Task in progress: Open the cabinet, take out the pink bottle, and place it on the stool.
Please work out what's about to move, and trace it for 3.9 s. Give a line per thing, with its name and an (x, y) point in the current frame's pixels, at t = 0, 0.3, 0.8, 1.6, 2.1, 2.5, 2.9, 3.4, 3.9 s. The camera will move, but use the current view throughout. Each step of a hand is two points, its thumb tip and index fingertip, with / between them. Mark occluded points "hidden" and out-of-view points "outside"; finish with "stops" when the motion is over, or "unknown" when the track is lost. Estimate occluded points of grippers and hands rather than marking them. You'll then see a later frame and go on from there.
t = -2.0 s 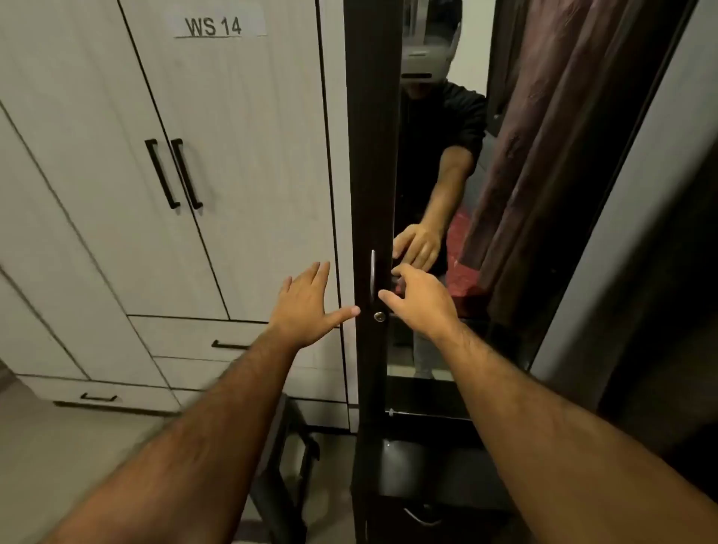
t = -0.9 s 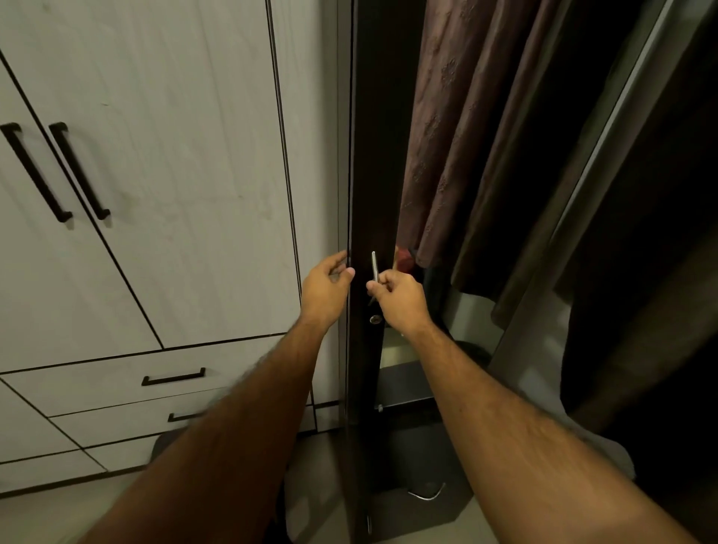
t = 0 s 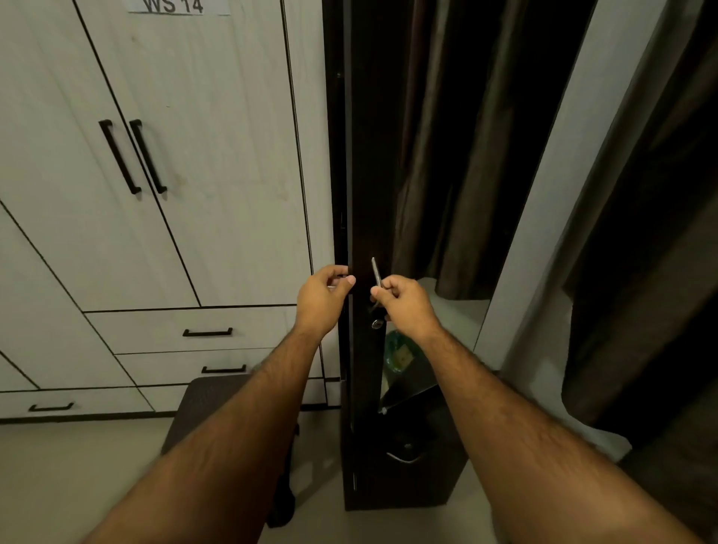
dark mirrored cabinet door: (438, 191) (445, 202) (511, 227) (649, 239) (658, 213) stops
left hand: (350, 276)/(347, 268) (378, 302)/(373, 294) (484, 361)/(482, 355) (640, 389)/(631, 361) (516, 362)/(511, 338) (427, 270)/(422, 244) (404, 124)/(403, 100) (422, 23)/(412, 1) (428, 24)/(426, 13)
right hand: (374, 287)/(374, 297) (402, 310)/(401, 320) (502, 350)/(502, 362) (666, 373)/(646, 375) (548, 460)/(545, 484) (464, 282)/(468, 293) (462, 115)/(464, 126) (479, 10)/(489, 9) (437, 36)/(443, 32)

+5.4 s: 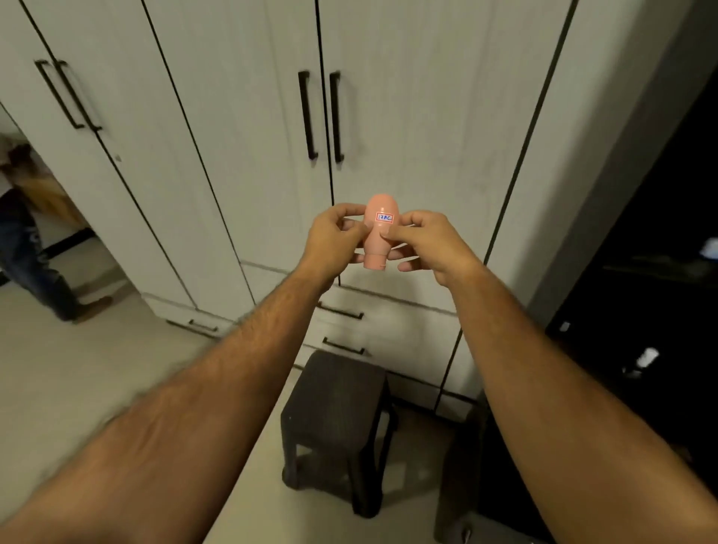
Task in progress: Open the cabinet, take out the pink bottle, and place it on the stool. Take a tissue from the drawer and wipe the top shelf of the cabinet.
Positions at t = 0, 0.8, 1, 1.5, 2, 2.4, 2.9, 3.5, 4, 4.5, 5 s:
pink bottle: (379, 230) (329, 343) (327, 366) (335, 391) stops
left hand: (366, 224)/(367, 213) (321, 342)/(323, 337) (319, 363)/(322, 358) (323, 391)/(327, 386) (325, 391)/(328, 387) (350, 394)/(352, 390) (475, 506)/(476, 500) outside outside outside outside
right hand: (383, 230)/(386, 230) (328, 338)/(336, 340) (330, 365)/(336, 365) (338, 398)/(341, 394) (341, 402)/(347, 397) (365, 402)/(370, 398) (503, 515)/(504, 509) outside outside outside outside

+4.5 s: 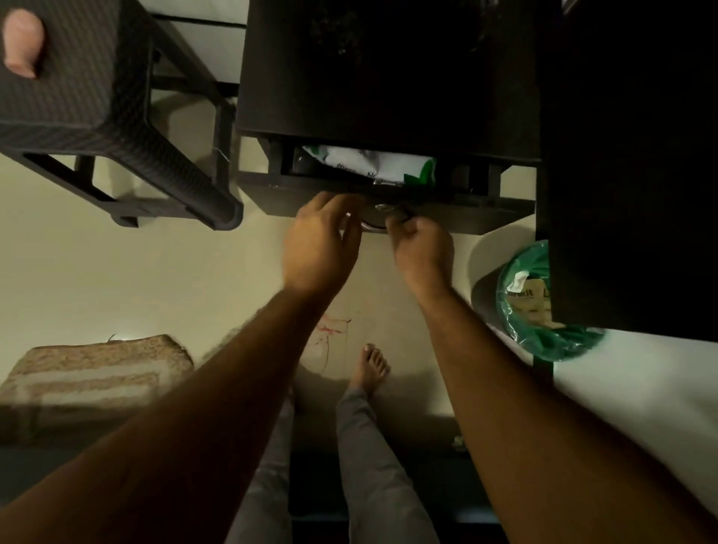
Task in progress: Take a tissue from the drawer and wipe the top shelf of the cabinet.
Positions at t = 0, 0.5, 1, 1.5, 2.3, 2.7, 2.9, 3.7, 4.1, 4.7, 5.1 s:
dark drawer with curved metal handle: (383, 210) (380, 250) (375, 304) (375, 304) (375, 304) (375, 304) (375, 304) (375, 304) (377, 300) (387, 184) (383, 148)
white tissue: hidden (356, 211) (356, 211) (325, 203) (339, 185) (334, 180) (343, 177) (423, 208) (492, 290) (488, 130) (471, 49)
left hand: (353, 213)/(360, 197) (347, 223)/(350, 233) (344, 270)/(347, 258) (331, 243)/(330, 217) (349, 203)/(347, 222) (350, 207)/(354, 212) (340, 201)/(357, 204) (328, 235)/(328, 232) (353, 272)/(367, 298) (366, 180)/(373, 195) (369, 148)/(372, 158)
right hand: (391, 219)/(394, 236) (408, 220)/(414, 237) (384, 241)/(380, 240) (367, 228)/(358, 225) (386, 200)/(386, 199) (377, 216)/(375, 209) (396, 188)/(387, 197) (420, 209)/(423, 194) (454, 279)/(448, 256) (468, 223)/(462, 215) (453, 178)/(450, 172)

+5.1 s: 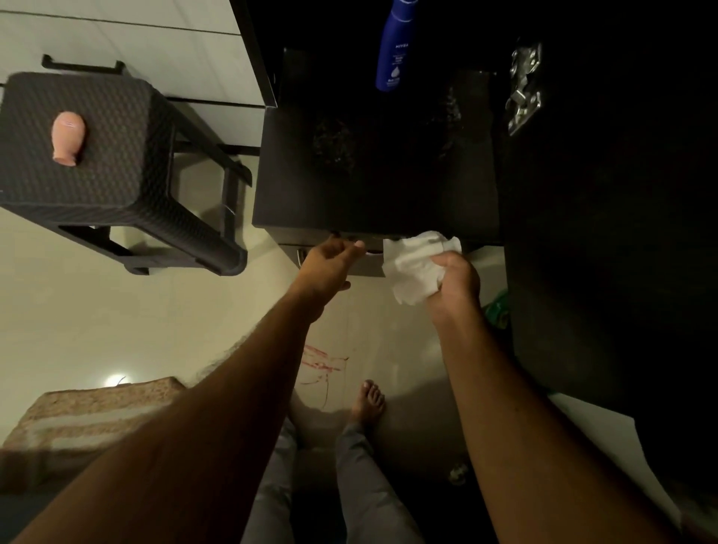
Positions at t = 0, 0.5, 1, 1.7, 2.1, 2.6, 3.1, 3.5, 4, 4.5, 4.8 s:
dark drawer with curved metal handle: (372, 243) (370, 274) (370, 274) hidden hidden hidden hidden hidden hidden hidden hidden
white tissue: (417, 265) (423, 220) hidden hidden hidden hidden hidden hidden hidden hidden hidden
left hand: (361, 241)/(364, 247) (374, 190)/(377, 213) unknown
right hand: (430, 260)/(428, 254) (441, 214)/(437, 181) unknown

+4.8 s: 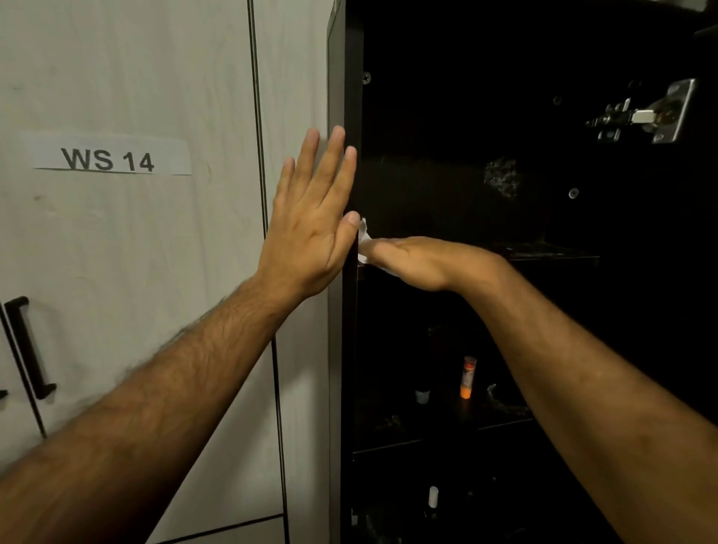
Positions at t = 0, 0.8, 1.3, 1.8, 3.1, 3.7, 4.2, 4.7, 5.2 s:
white tissue: (366, 243) (385, 244) (399, 245) (449, 259) (478, 253) (493, 251) (504, 250) (505, 246) (511, 246)
left hand: (350, 208)/(345, 142) (357, 199)/(344, 134) (375, 198)/(364, 132) (420, 186)/(420, 127) (436, 219)/(430, 173) unknown
right hand: (362, 253)/(357, 265) (394, 247)/(395, 270) (416, 250)/(402, 260) (459, 246)/(439, 257) (475, 248)/(473, 271) unknown

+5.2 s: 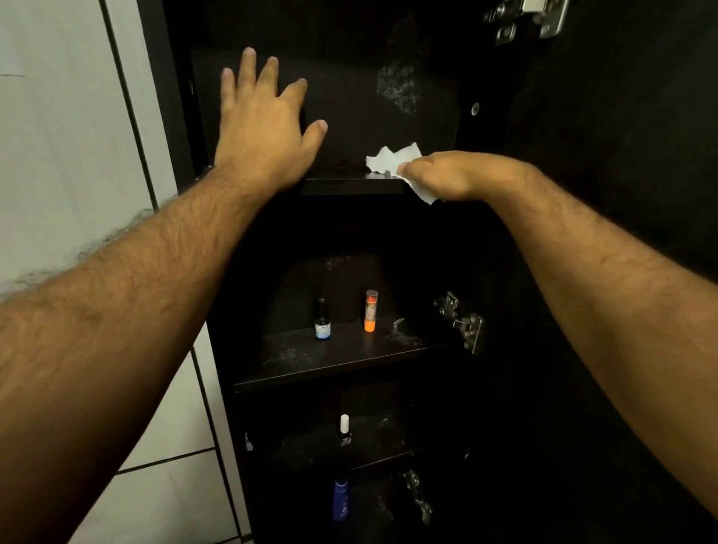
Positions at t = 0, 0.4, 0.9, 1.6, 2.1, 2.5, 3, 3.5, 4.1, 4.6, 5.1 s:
white tissue: (401, 167) (421, 169) (427, 174) (445, 164) (446, 167) (414, 173) (338, 191) (256, 198) (293, 199) (305, 197) (392, 70)
left hand: (321, 118)/(294, 72) (322, 120)/(297, 76) (323, 124)/(298, 78) (324, 124)/(301, 78) (315, 96)/(308, 40) (240, 87)/(233, 18) (204, 107)/(176, 15) (191, 108)/(151, 15) (186, 109)/(133, 8) (259, 43)/outside (308, 15)/outside
right hand: (402, 166)/(406, 191) (409, 168)/(426, 198) (415, 165)/(429, 182) (429, 190)/(473, 161) (422, 196)/(474, 165) (389, 204)/(444, 171) (361, 173)/(362, 182) (246, 177)/(250, 170) (277, 176)/(275, 167) (302, 180)/(292, 168) (406, 40)/(393, 61)

